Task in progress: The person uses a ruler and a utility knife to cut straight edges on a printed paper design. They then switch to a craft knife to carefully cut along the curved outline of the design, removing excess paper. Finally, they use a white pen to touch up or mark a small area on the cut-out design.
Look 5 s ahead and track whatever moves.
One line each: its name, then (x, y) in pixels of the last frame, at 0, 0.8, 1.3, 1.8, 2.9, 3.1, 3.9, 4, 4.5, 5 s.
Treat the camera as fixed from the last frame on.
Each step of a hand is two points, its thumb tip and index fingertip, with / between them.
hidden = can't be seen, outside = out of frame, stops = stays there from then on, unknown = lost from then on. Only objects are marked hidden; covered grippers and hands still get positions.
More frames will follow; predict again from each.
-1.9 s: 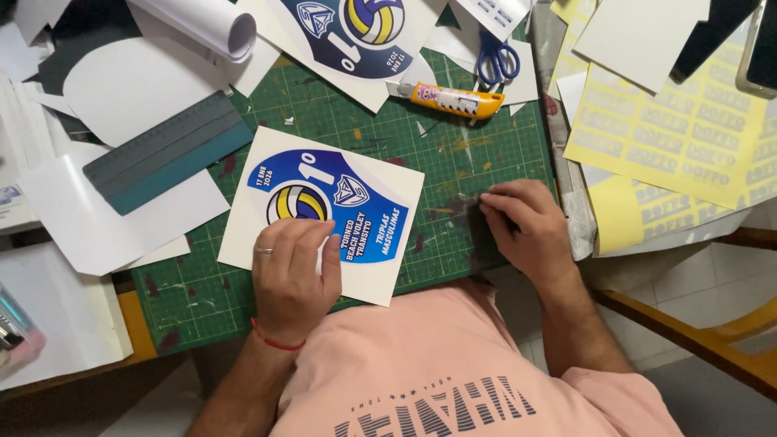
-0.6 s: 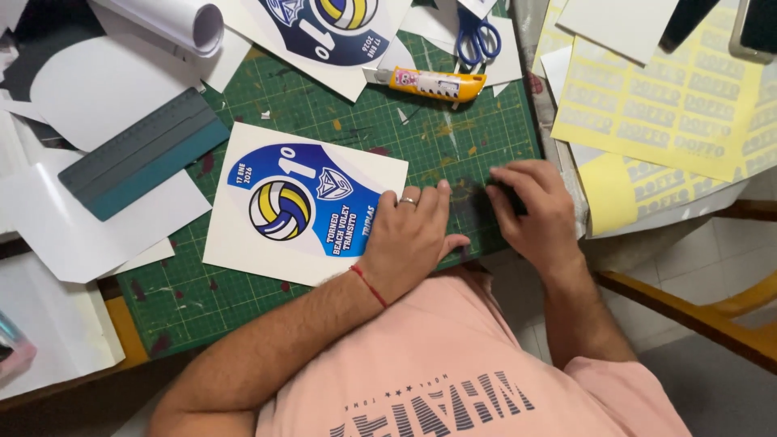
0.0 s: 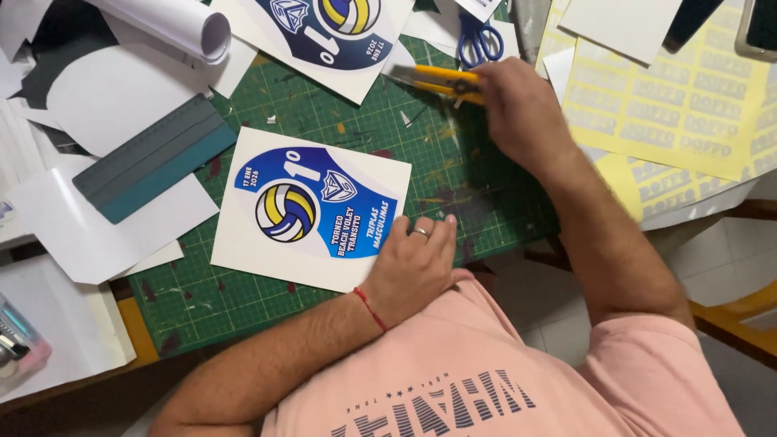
white sheet with blue volleyball design (Triplas Masculinas): (311, 211) (311, 211) (311, 211) (311, 211) (311, 211) (311, 211) (316, 215) (323, 212) (325, 213) (324, 190)
yellow utility knife: (447, 80) (548, 60) (549, 140) (518, 158) (523, 145) (522, 143) (453, 134) (457, 130) (447, 122) (458, 118)
left hand: (474, 274)/(452, 220) (431, 232)/(427, 236) (375, 137)/(373, 137) (375, 198)/(377, 194) outside outside (334, 257)/(246, 213) (335, 254)/(254, 206) (341, 256)/(267, 172) (320, 231)/(281, 124)
right hand: (484, 81)/(478, 72) (573, 94)/(561, 65) (498, 172)/(520, 166) (483, 180)/(497, 174) (497, 164)/(503, 166) (497, 160)/(507, 158) (452, 151)/(444, 116) (459, 145)/(448, 112) (448, 130)/(449, 97) outside

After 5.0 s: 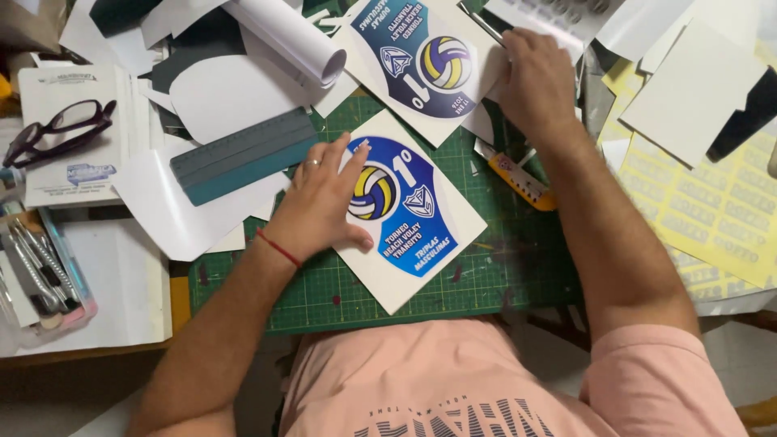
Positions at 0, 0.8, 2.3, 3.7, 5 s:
white sheet with blue volleyball design (Triplas Masculinas): (388, 212) (378, 199) (384, 214) stops
slim silver craft knife: (488, 29) (550, 217) (456, 213) (449, 216) (480, 218)
left hand: (372, 249)/(364, 146) (404, 238)/(408, 154) (443, 239)/(405, 147) (444, 233)/(403, 148) (438, 241)/(417, 156)
right hand: (504, 67)/(503, 35) (540, 218)/(563, 220) (439, 196)/(446, 200) (428, 190)/(442, 203) (452, 201)/(462, 207)

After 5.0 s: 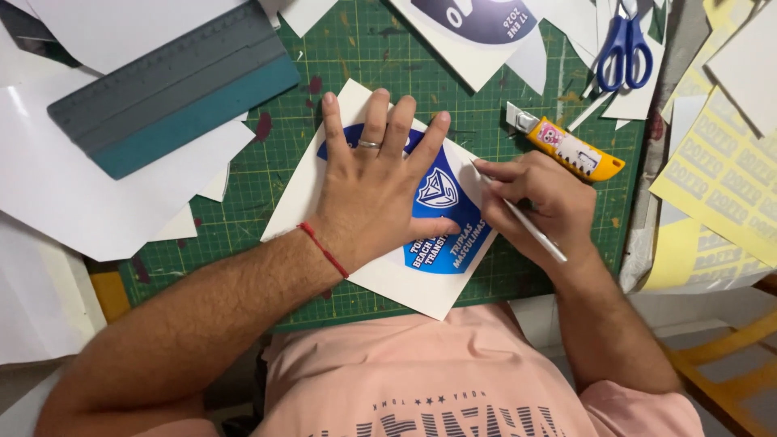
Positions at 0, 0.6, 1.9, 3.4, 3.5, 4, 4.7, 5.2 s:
white sheet with blue volleyball design (Triplas Masculinas): (388, 200) (389, 201) (406, 209) (374, 181) (374, 180) (376, 181) (557, 171) (585, 169)
yellow utility knife: (568, 143) (568, 143) (568, 143) (568, 143) (568, 143) (569, 150) (762, 187) (664, 225)
slim silver craft knife: (522, 217) (521, 229) (573, 196) (581, 53) (576, 61) (562, 61) stops
left hand: (456, 231)/(441, 117) (457, 232)/(439, 114) (496, 259)/(499, 159) (434, 246)/(437, 106) (429, 244)/(441, 107) (432, 224)/(359, 70) unknown
right hand: (484, 187)/(499, 200) (481, 200)/(498, 207) (505, 211)/(556, 203) (572, 64)/(558, 40) (569, 63)/(551, 47) (556, 162)/(573, 126) (669, 176)/(699, 160) (606, 197)/(626, 217)

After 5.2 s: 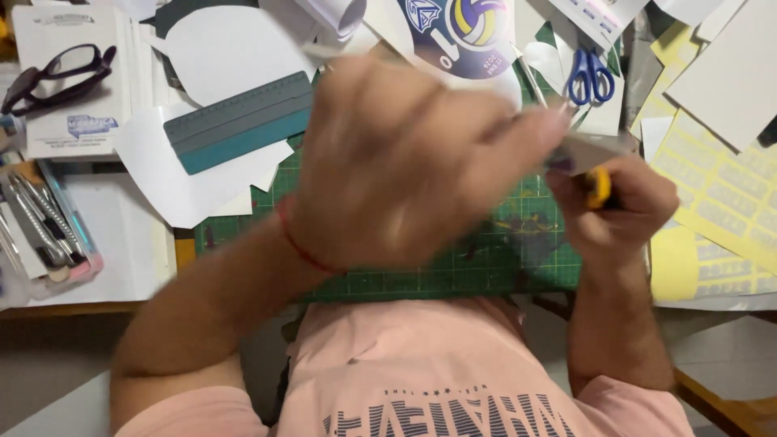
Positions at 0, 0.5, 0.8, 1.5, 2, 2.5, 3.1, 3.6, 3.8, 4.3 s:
white sheet with blue volleyball design (Triplas Masculinas): (498, 115) (603, 124) (520, 157) (438, 206) (455, 196) (451, 171) (439, 156) (433, 152) stops
yellow utility knife: (599, 185) (671, 207) (609, 222) (600, 200) (566, 219) (519, 217) (421, 195) (411, 188) stops
left hand: (524, 151)/(547, 110) (405, 213)/(418, 152) (390, 140)/(393, 108) (389, 186)/(414, 135) (403, 145)/(417, 137) (387, 179)/(398, 105) (370, 213)/(396, 113) stops
right hand: (556, 170)/(576, 187) (636, 197)/(650, 191) (570, 207)/(576, 198) (557, 194)/(567, 173) (528, 228)/(548, 202) (510, 231)/(508, 195) (417, 210)/(396, 183) (411, 205)/(390, 176) (411, 206)/(390, 176) (416, 206)/(384, 175)

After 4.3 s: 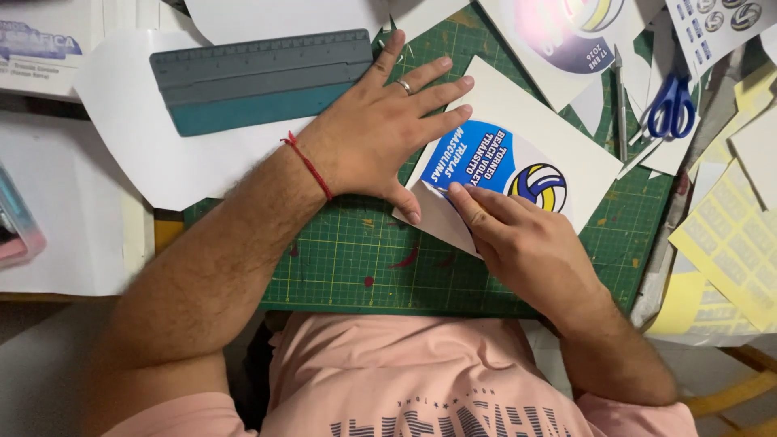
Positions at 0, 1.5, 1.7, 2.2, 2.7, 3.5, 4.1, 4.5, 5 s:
right hand: (475, 226)/(450, 188) (478, 233)/(453, 193) (474, 232)/(452, 192) (477, 232)/(456, 191) (479, 235)/(458, 194) (481, 237)/(459, 196) stops

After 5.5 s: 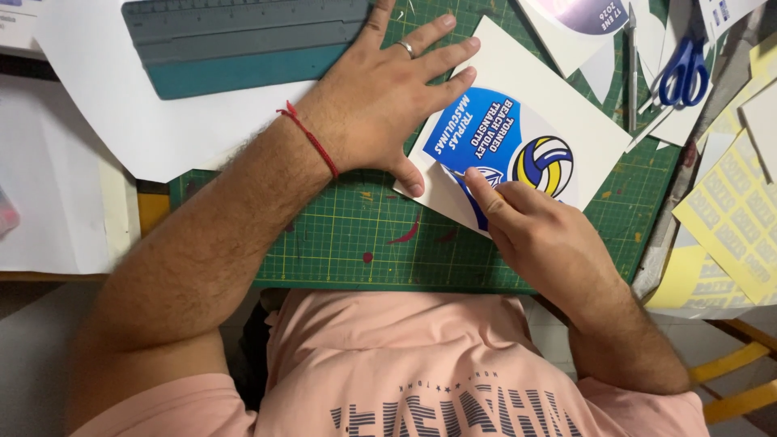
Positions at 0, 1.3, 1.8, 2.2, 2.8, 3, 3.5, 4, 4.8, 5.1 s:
white sheet with blue volleyball design (Triplas Masculinas): (512, 136) (511, 135) (511, 136) (513, 137) (519, 153) (518, 153) stops
yellow utility knife: (495, 198) (499, 203) (498, 205) (499, 208) (502, 217) (502, 214) (495, 217) (498, 220) stops
left hand: (415, 197)/(473, 72) (416, 195)/(475, 69) (416, 196)/(472, 71) (415, 194)/(475, 69) (417, 193)/(498, 58) stops
right hand: (488, 220)/(471, 172) (489, 225)/(475, 176) (490, 228)/(475, 178) (490, 231)/(478, 181) (490, 231)/(476, 181) (487, 228)/(473, 180) (490, 233)/(474, 186) (489, 236)/(476, 187) (494, 240)/(478, 194) (494, 242)/(479, 194)

